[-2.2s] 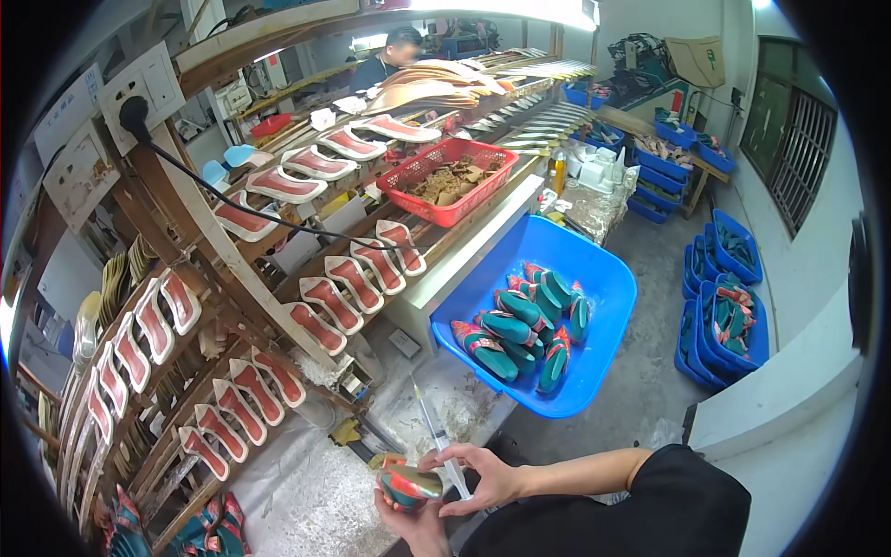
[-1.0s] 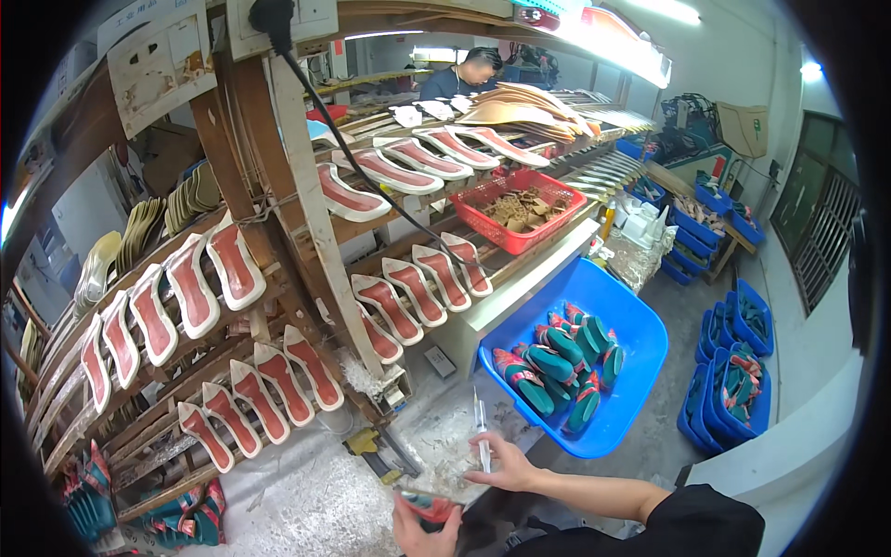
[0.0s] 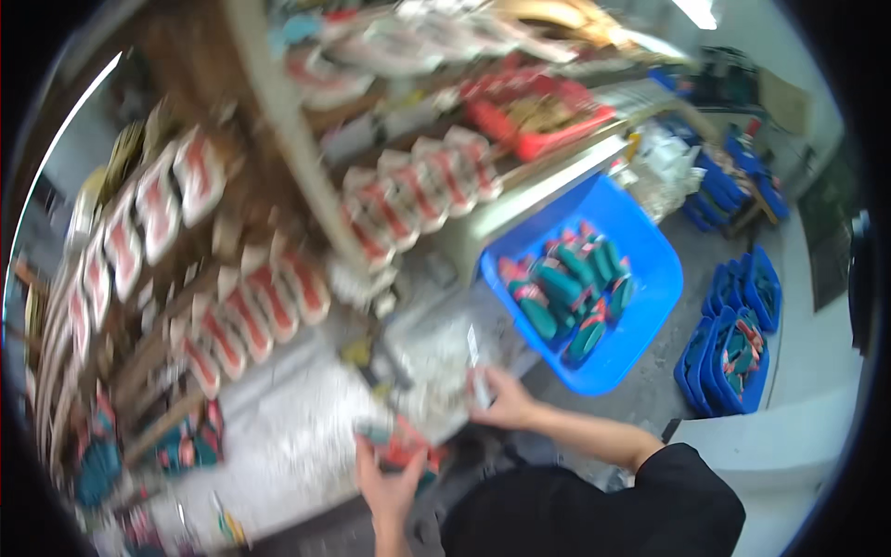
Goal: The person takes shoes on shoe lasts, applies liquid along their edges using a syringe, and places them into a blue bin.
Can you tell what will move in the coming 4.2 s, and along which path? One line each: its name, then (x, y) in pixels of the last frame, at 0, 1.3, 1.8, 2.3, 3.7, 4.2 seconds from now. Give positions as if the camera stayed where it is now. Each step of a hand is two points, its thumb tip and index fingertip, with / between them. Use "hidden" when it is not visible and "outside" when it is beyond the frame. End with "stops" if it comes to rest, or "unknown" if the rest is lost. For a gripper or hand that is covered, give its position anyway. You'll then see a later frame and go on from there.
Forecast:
clear plastic syringe: (477, 376) (513, 478) (509, 480) (511, 485) (524, 477) (523, 480)
floral heeled shoe on teal last: (404, 451) (403, 518) (396, 520) (400, 521) (405, 520) (414, 509)
left hand: (425, 454)/(369, 431) (462, 486)/(380, 429) (462, 488)/(376, 430) (463, 491)/(378, 434) (436, 488)/(387, 435) (405, 480)/(370, 434)
right hand: (472, 408)/(475, 378) (581, 520)/(531, 512) (574, 521)/(523, 511) (581, 524)/(526, 509) (610, 501)/(551, 493) (603, 505)/(546, 495)

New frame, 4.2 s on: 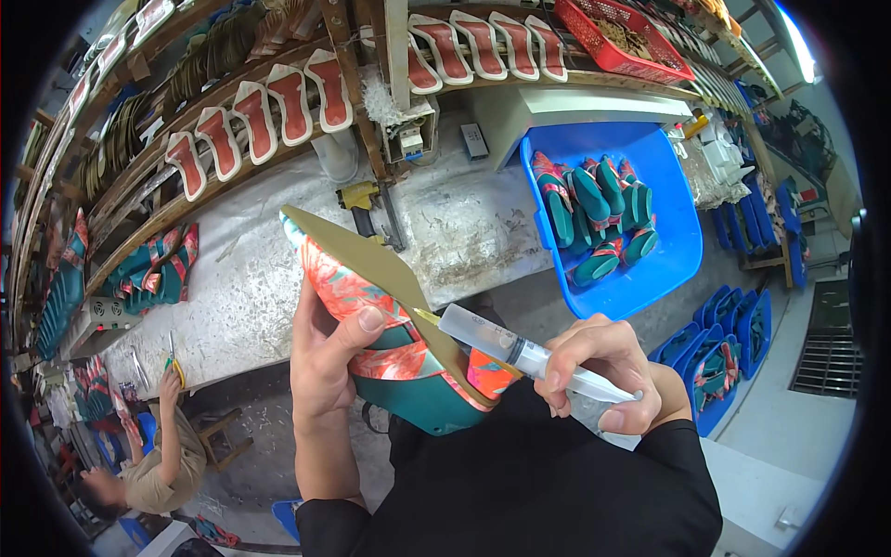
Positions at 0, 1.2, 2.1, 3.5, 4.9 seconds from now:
clear plastic syringe: (526, 356) (547, 359) (731, 266) (398, 254) (611, 201)
floral heeled shoe on teal last: (390, 329) (370, 312) (593, 207) (558, 201) (558, 201)
floral heeled shoe on teal last: (177, 267) (177, 267) (177, 267) (177, 267) (407, 287)
left hand: (379, 313)/(351, 252) (351, 270)/(324, 225) (654, 176)/(634, 153) (221, 304)/(206, 296) (377, 281)/(398, 252)
right hand: (611, 423)/(552, 384) (636, 407)/(573, 375) (760, 308)/(738, 271) (410, 299)/(411, 236) (592, 270)/(606, 200)

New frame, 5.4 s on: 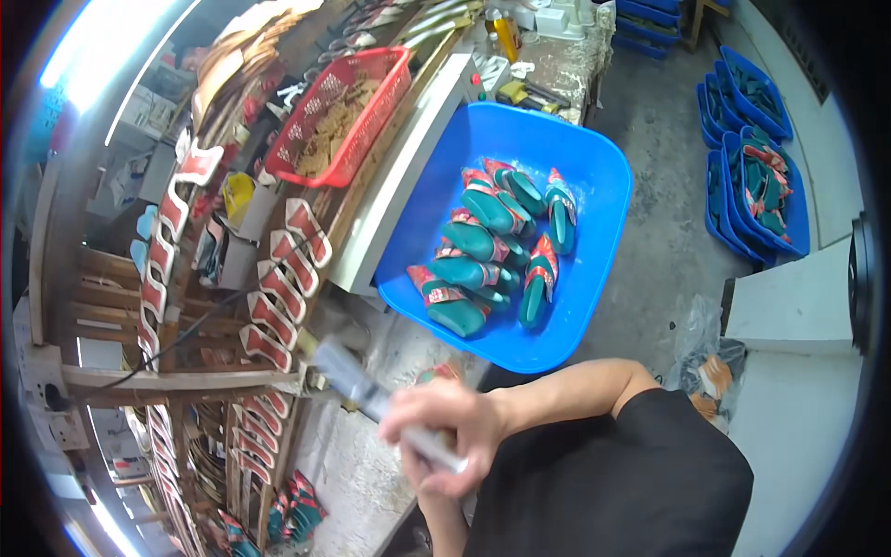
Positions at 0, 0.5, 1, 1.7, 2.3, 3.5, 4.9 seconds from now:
clear plastic syringe: (379, 404) (413, 384) (501, 436) (498, 452) (504, 452) (462, 474) (487, 462)
floral heeled shoe on teal last: (440, 379) (394, 442) (438, 483) (413, 497) (433, 502) (408, 471) (388, 465)
left hand: (409, 435)/(413, 410) (381, 457)/(378, 424) (401, 499)/(387, 489) (397, 515)/(396, 507) (397, 517)/(377, 508) (437, 502)/(380, 473) (380, 511)/(370, 463)
right hand: (428, 475)/(381, 430) (481, 435)/(413, 389) (619, 421)/(535, 450) (593, 443)/(520, 465) (602, 435)/(533, 457) (562, 488)/(487, 491) (581, 470)/(513, 474)

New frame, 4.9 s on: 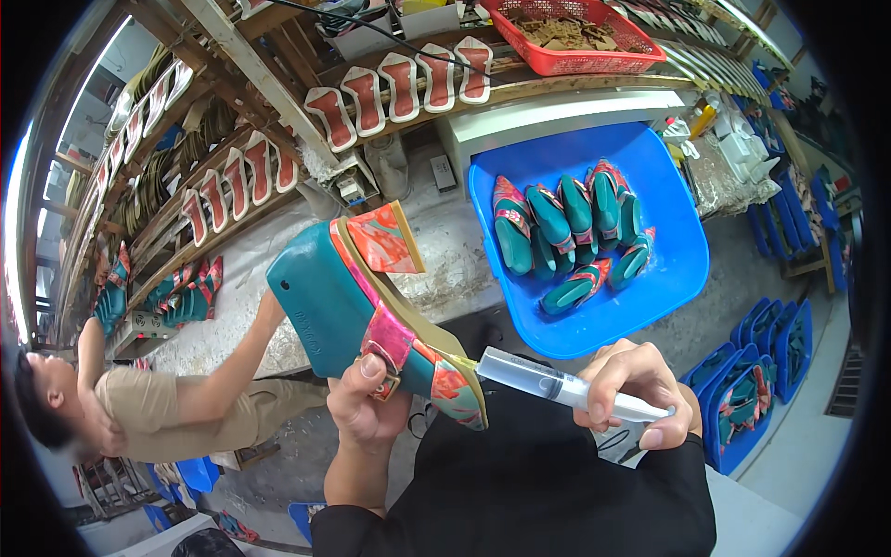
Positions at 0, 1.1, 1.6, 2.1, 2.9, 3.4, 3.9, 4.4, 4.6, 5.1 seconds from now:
clear plastic syringe: (565, 389) (571, 392) (570, 396) (571, 402) (525, 260) (533, 199) (591, 309) (568, 362) stops
floral heeled shoe on teal last: (373, 317) (358, 306) (355, 307) (386, 305) (430, 301) (477, 299) (464, 317) (450, 324) (446, 323) (440, 319)
left hand: (363, 364)/(384, 301) (321, 320)/(338, 274) (303, 303)/(317, 270) unknown
right hand: (652, 445)/(598, 415) (648, 447)/(599, 420) (644, 449)/(597, 422) (643, 450)/(596, 426) (470, 356)/(509, 278) (484, 258)/(518, 199) (613, 416)/(595, 346) (606, 444)/(574, 407) (607, 440)/(572, 403) (621, 444)/(583, 401)

